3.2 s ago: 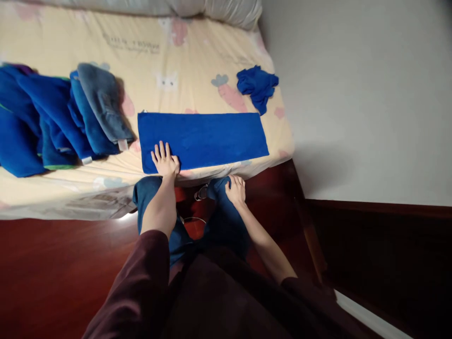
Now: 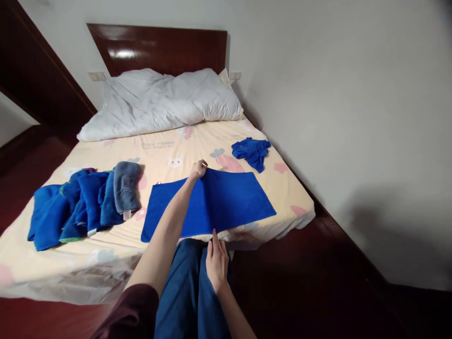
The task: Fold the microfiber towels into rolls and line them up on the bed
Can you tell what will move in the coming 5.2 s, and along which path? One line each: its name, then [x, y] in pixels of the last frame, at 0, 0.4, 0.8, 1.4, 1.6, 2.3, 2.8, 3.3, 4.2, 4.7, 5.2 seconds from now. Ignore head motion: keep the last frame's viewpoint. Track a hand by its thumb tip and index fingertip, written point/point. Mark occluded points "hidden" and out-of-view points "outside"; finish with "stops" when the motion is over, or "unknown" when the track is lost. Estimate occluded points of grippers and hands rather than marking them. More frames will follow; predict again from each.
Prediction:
blue microfiber towel: [210, 201] [202, 203] [205, 204] [187, 205] [186, 206] [201, 224] [188, 165] [192, 195] [192, 206] stops
left hand: [205, 168]/[208, 166] [193, 160]/[194, 159] [142, 156]/[143, 150] outside/[41, 163] [19, 175]/[51, 168] [109, 181]/[108, 182] [122, 162]/[121, 157] [159, 227]/[156, 225] [154, 240]/[153, 234] [223, 229]/[222, 227] [222, 232]/[225, 236]
right hand: [211, 242]/[212, 229] [214, 259]/[216, 243] [264, 253]/[258, 229] [301, 185]/[302, 166] [291, 200]/[295, 179] [257, 205]/[264, 202] [227, 165]/[232, 161] [215, 217]/[222, 218] [219, 235]/[228, 232] [210, 188]/[215, 187] [211, 175]/[215, 180]

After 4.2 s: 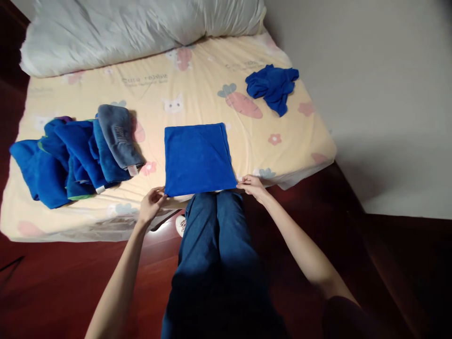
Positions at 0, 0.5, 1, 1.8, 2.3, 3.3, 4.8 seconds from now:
left hand: [167, 195]/[163, 188] [237, 179]/[237, 177] [237, 183]/[239, 186] [185, 137]/[176, 127] [176, 170]/[168, 159] [178, 197]/[182, 186] [167, 200]/[178, 190]
right hand: [235, 186]/[243, 182] [220, 137]/[224, 136] [219, 122]/[223, 127] [214, 130]/[217, 121] [211, 149]/[212, 134] [230, 188]/[222, 180] [234, 188]/[224, 182]

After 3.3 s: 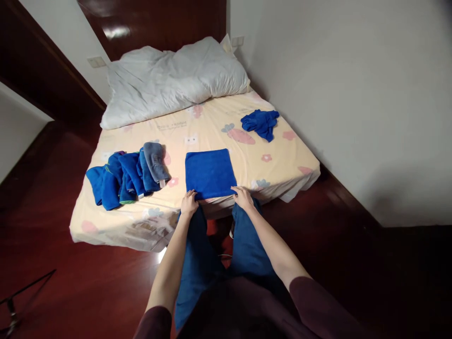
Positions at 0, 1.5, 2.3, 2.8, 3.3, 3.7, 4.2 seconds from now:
left hand: [195, 202]/[198, 194] [187, 204]/[195, 196] [189, 192]/[190, 192] [188, 195]/[188, 195] [187, 194]/[186, 194] [187, 193]/[186, 192] [195, 197]/[196, 192]
right hand: [235, 195]/[228, 189] [238, 194]/[229, 190] [238, 185]/[238, 184] [237, 185]/[238, 186] [237, 184]/[237, 185] [237, 183]/[237, 185] [234, 190]/[232, 184]

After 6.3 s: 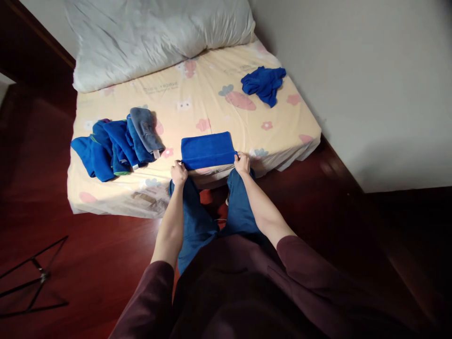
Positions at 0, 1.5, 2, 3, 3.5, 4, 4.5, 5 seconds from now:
blue microfiber towel: [208, 152] [208, 149] [209, 154] [208, 154] [208, 154] [209, 158] [207, 160] [207, 163]
left hand: [182, 164]/[181, 162] [184, 166]/[187, 158] [183, 164]/[182, 158] [194, 166]/[191, 156] [187, 169]/[190, 156] [183, 159]/[181, 156] [181, 161]/[180, 157] [188, 169]/[190, 165]

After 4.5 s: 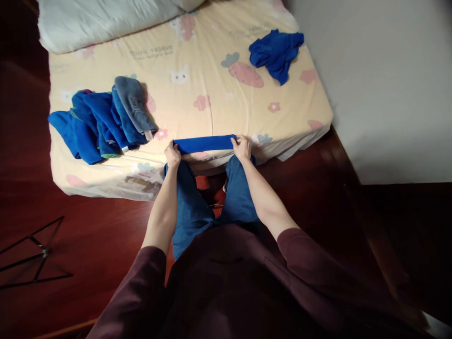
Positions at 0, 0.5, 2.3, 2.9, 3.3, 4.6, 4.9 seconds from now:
blue microfiber towel: [205, 144] [206, 148] [176, 117] [158, 103] [145, 98] [148, 110] [148, 110]
left hand: [176, 144]/[175, 140] [183, 154]/[185, 150] [146, 120]/[150, 115] [139, 101]/[133, 90] [126, 99]/[96, 86] [208, 139]/[207, 142] [208, 136]/[208, 140]
right hand: [233, 138]/[234, 139] [231, 143]/[227, 142] [178, 145]/[183, 140] unknown

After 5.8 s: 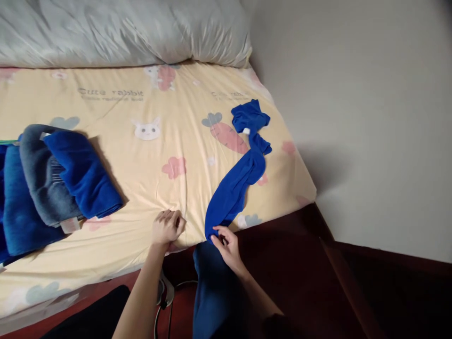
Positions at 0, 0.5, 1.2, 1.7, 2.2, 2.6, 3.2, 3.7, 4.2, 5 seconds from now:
blue microfiber towel with white tag: [237, 185] [217, 213] [213, 236] [198, 295] [200, 294] [198, 308] outside outside outside outside
left hand: [180, 216]/[179, 222] [180, 217]/[180, 221] outside/[188, 323] outside outside outside outside outside unknown
right hand: [211, 238]/[210, 233] [165, 298]/[162, 303] outside outside outside outside outside outside outside outside/[226, 330]

